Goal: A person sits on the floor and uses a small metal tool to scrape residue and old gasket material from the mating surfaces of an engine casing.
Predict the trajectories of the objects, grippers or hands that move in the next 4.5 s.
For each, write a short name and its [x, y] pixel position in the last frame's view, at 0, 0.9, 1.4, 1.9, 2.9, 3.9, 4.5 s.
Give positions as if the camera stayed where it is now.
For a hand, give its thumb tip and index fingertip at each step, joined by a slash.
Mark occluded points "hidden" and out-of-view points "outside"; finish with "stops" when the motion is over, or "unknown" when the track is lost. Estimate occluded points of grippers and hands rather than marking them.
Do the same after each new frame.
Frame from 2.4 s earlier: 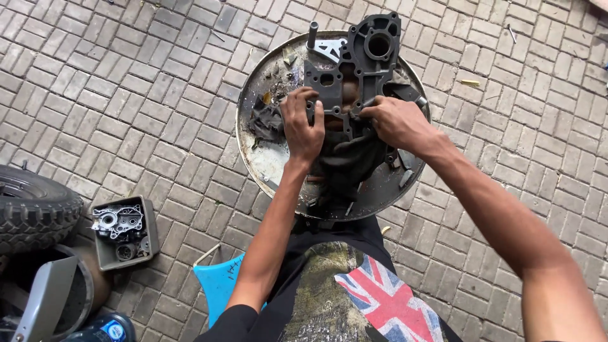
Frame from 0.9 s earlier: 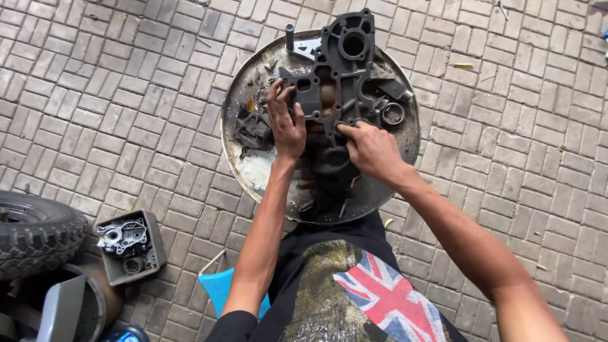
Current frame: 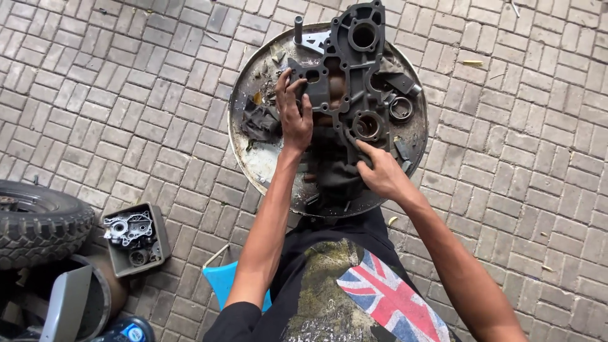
dark grey cloth rag: [340, 173] [353, 167] [344, 190] [370, 177] [363, 170] [363, 176] [361, 184]
left hand: [306, 93]/[308, 79] [350, 135]/[353, 142] [307, 127]/[315, 134] [371, 191]/[372, 186] [307, 105]/[301, 79] [305, 109]/[300, 83] [302, 109]/[297, 83]
right hand: [361, 167]/[352, 144] [369, 164]/[361, 151] [379, 187]/[372, 191] [362, 160]/[362, 139] [338, 136]/[344, 119] [342, 146]/[349, 115] [348, 164]/[345, 133]

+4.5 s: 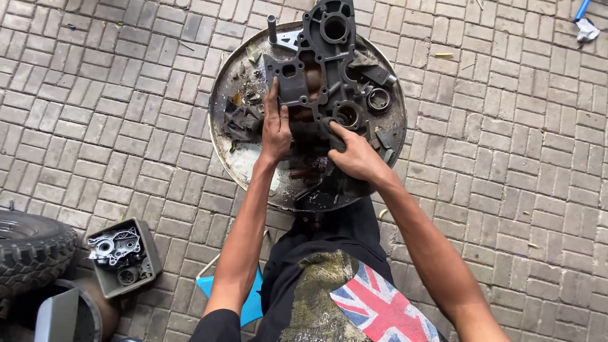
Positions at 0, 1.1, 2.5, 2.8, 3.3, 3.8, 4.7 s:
dark grey cloth rag: [348, 173] [374, 173] [366, 180] [361, 185] [360, 186] [372, 178] [336, 176]
left hand: [285, 104]/[277, 78] [287, 104]/[281, 78] [288, 107]/[281, 82] [286, 107]/[280, 82] [289, 102]/[283, 76] [287, 106]/[280, 80] [331, 173]/[335, 169]
right hand: [333, 154]/[329, 125] [365, 159]/[350, 142] [349, 156]/[342, 139] [341, 164]/[339, 139] [347, 153]/[341, 138] [366, 162]/[368, 141] [340, 176]/[345, 170]

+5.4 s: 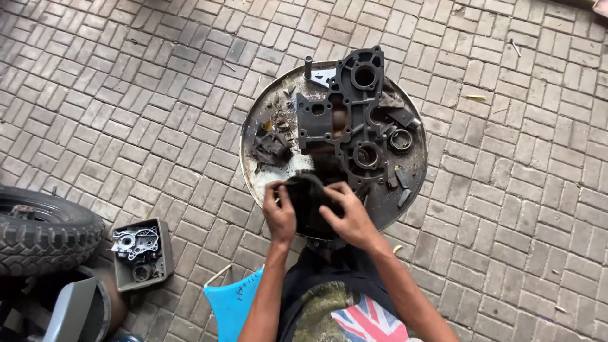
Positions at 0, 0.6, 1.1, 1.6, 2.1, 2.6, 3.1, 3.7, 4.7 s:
dark grey cloth rag: [308, 201] [335, 202] [341, 206] [340, 203] [326, 201] stops
thin metal scraping tool: hidden [372, 210] [371, 214] [392, 211] [397, 146] [369, 113] [370, 117] [367, 125] [368, 118]
left hand: [281, 186]/[285, 184] [303, 186]/[296, 181] [331, 200]/[322, 190] [327, 197]/[321, 185] [298, 119]/[291, 112] [321, 110]/[307, 98] [320, 113]/[306, 100] [319, 115]/[306, 102] [319, 108]/[305, 96]
right hand: [322, 211]/[319, 193] [368, 225]/[369, 211] [371, 217]/[369, 205] [406, 214]/[395, 210] [383, 141]/[383, 129] [359, 105]/[352, 110] [362, 107]/[354, 112] [360, 115]/[353, 121] [353, 115]/[349, 122]

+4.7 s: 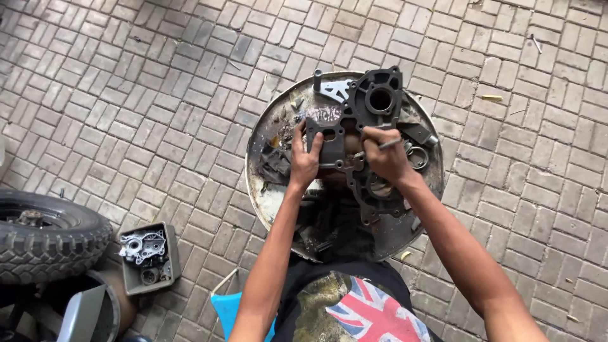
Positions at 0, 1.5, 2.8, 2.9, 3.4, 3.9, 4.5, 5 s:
thin metal scraping tool: [384, 144] [382, 151] stops
left hand: [331, 134]/[316, 118] [318, 139]/[306, 121] [329, 138]/[314, 121] stops
right hand: [368, 141]/[363, 150] [370, 140]/[365, 150] [368, 143]/[365, 153] [367, 152]/[364, 160] [369, 144]/[366, 154] [369, 149]/[373, 161] [370, 141]/[366, 153] [368, 148]/[368, 159]

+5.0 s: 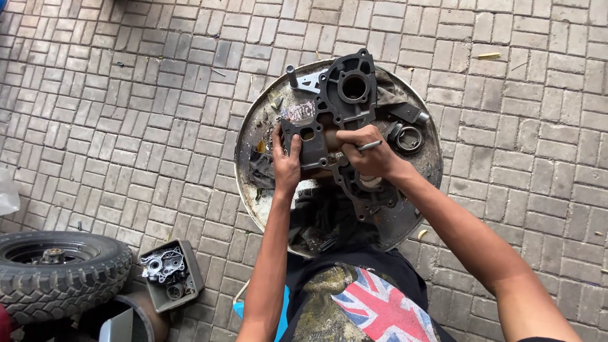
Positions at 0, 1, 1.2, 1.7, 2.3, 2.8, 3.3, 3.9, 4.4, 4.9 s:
right hand: [348, 142]/[348, 154] [348, 145]/[346, 155] [343, 141]/[345, 153] [347, 140]/[349, 154] [350, 149]/[352, 160] [343, 144]/[333, 157] [344, 147]/[342, 158] [354, 141]/[349, 154] [346, 146]/[345, 159] [348, 137]/[345, 151]

